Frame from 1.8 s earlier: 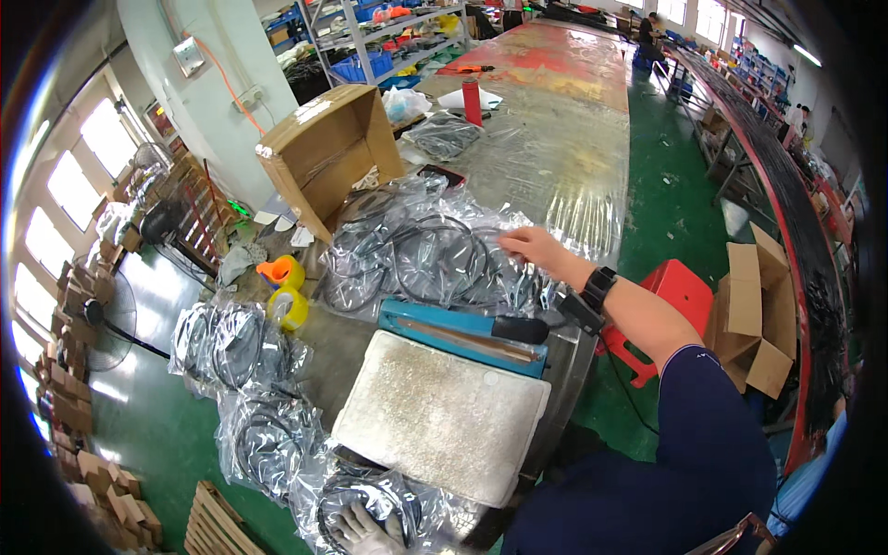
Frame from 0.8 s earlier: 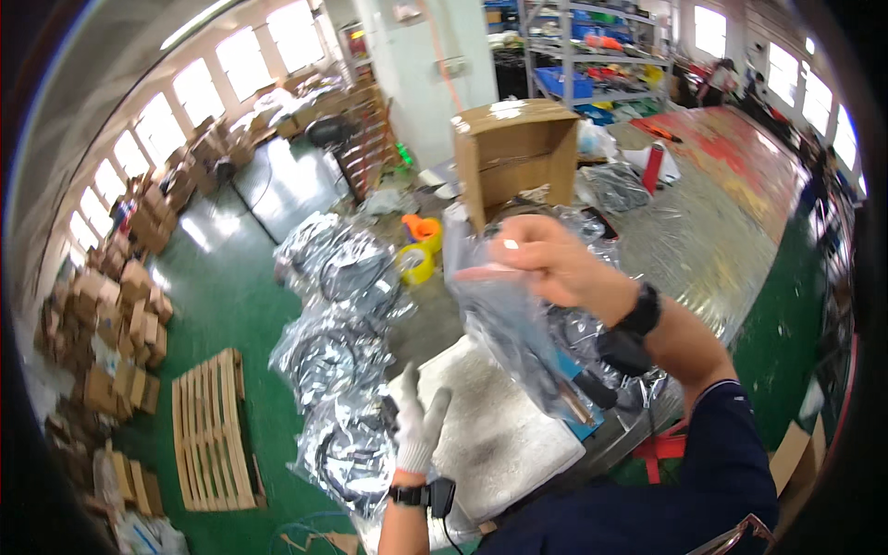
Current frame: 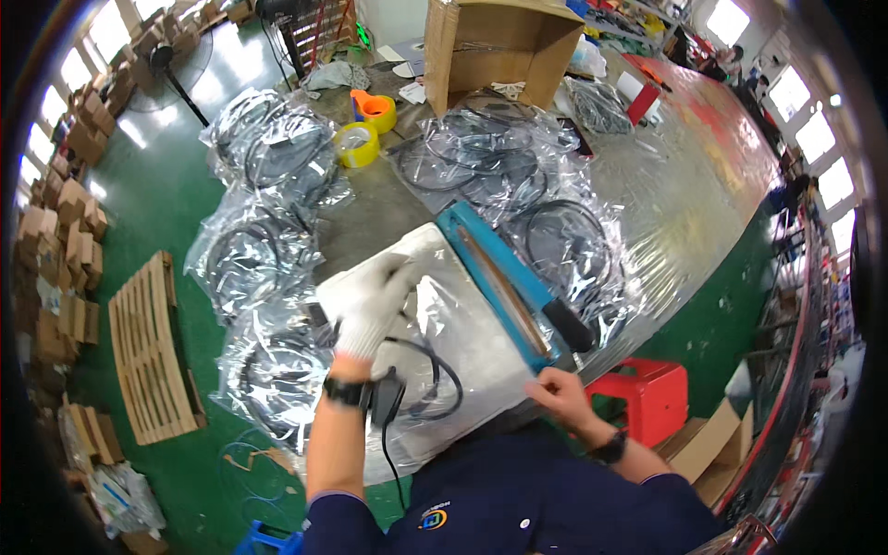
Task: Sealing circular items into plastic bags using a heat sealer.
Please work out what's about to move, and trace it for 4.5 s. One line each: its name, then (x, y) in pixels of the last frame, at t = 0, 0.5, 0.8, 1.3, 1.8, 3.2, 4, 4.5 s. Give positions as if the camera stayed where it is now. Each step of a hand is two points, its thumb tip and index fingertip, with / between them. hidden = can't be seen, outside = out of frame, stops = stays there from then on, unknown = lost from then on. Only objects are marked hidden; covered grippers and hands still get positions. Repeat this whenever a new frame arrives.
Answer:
clear plastic bag with coiled black cable: (416, 364) (461, 348) (453, 343) (453, 324) (451, 325) (445, 320) (421, 316) (295, 396)
blue heat sealer with black handle: (508, 287) (508, 287) (490, 277) (491, 275) (490, 273) (511, 287) stops
left hand: (414, 273)/(417, 271) (470, 255)/(460, 257) (460, 248)/(452, 251) (471, 367)/(463, 322) (471, 367)/(462, 324) (449, 386)/(463, 376) (442, 376)/(444, 359) (252, 417)/(254, 401)
right hand: (525, 387)/(538, 397) (591, 319)/(591, 297) (515, 357)/(520, 313) (517, 349)/(521, 307) (518, 345)/(520, 305) (601, 336)/(591, 319) (474, 352)/(475, 360) (437, 416)/(426, 396)

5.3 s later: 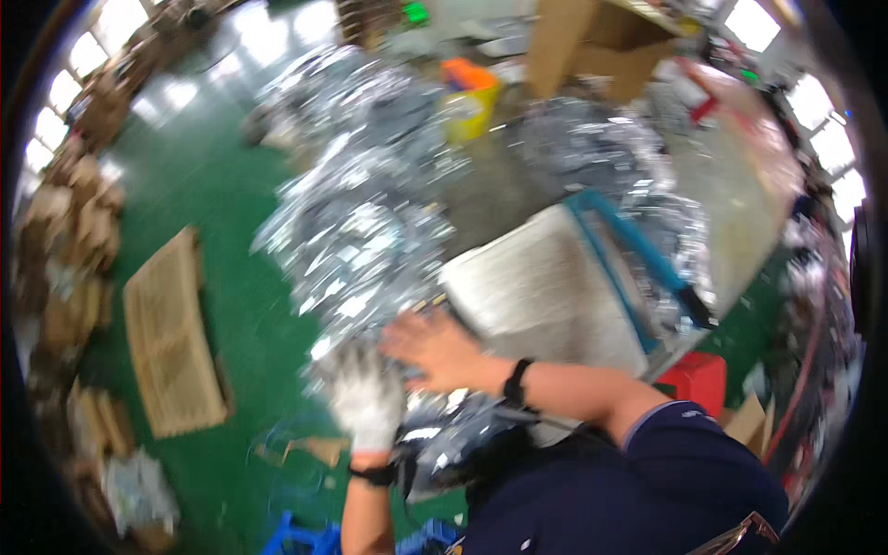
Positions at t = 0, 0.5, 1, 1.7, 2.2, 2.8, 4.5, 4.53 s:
clear plastic bag with coiled black cable: (427, 402) (425, 398) (404, 383) stops
clear plastic bag with coiled black cable: (673, 247) (673, 247) (673, 247) (664, 238) (770, 245) (675, 361) (585, 315) (587, 313)
blue heat sealer with black handle: (634, 268) (634, 268) (634, 268) (634, 268) (634, 268) hidden (600, 257) (599, 256)
stack of bagged black cable coils: (427, 420) (417, 409) (400, 393) stops
left hand: (389, 369)/(369, 346) (379, 373)/(344, 347) (357, 378)/(316, 363) (507, 373)/(483, 359) (576, 312)/(551, 277) (552, 330)/(547, 309) (568, 242)/(555, 243) (570, 243)/(557, 240)
right hand: (408, 388)/(384, 345) (389, 380)/(370, 347) (656, 334)/(645, 337) (681, 250)/(673, 259) (790, 163)/(783, 174) (757, 294)/(767, 287) (620, 340)/(626, 296) (620, 339)/(626, 295)

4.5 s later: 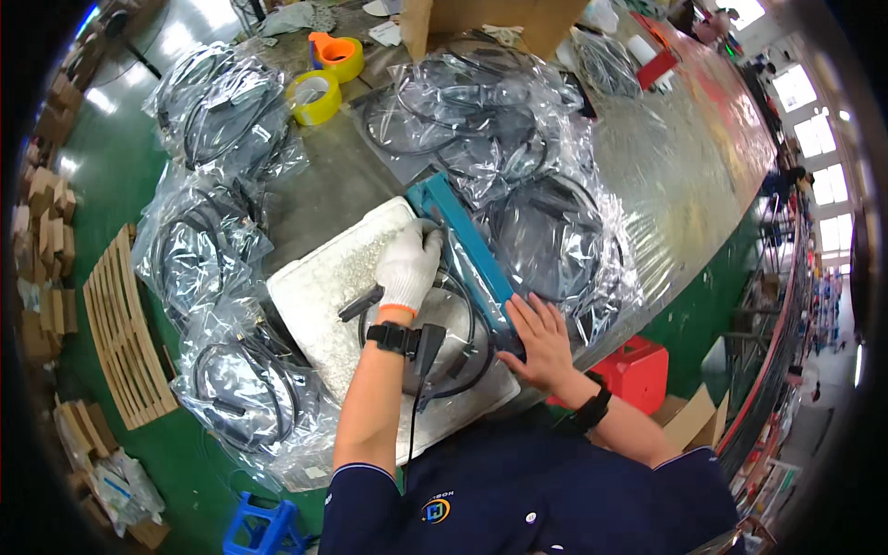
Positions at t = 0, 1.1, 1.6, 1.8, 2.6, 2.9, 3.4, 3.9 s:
clear plastic bag with coiled black cable: (431, 334) (431, 326) (431, 333) (431, 326) (215, 426) (234, 410) stops
blue heat sealer with black handle: (473, 257) (472, 264) (470, 259) (475, 265) (496, 276) stops
left hand: (437, 239)/(425, 233) (465, 380)/(462, 331) (416, 312)/(402, 280) (398, 282)/(393, 266) (192, 438)/(188, 419) (227, 426)/(207, 414) (241, 385)/(213, 355) (243, 400)/(211, 378)
right hand: (496, 357)/(509, 306) (498, 348)/(508, 300) (497, 343)/(506, 296) (504, 339)/(513, 294) (275, 428)/(239, 357) (273, 401)/(246, 362) (260, 386)/(238, 354) (262, 391)/(242, 357)

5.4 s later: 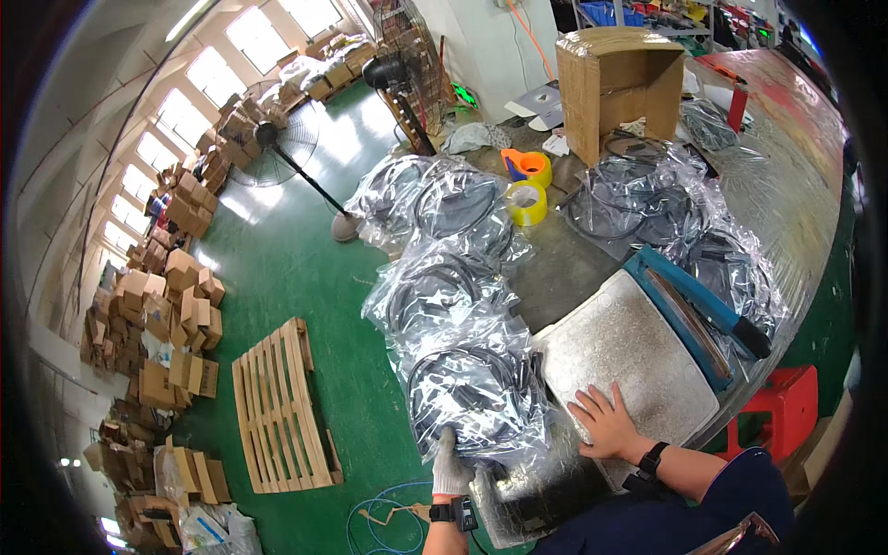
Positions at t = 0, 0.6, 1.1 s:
left hand: (447, 429)/(460, 421) (438, 449)/(455, 438) (493, 508)/(499, 500)

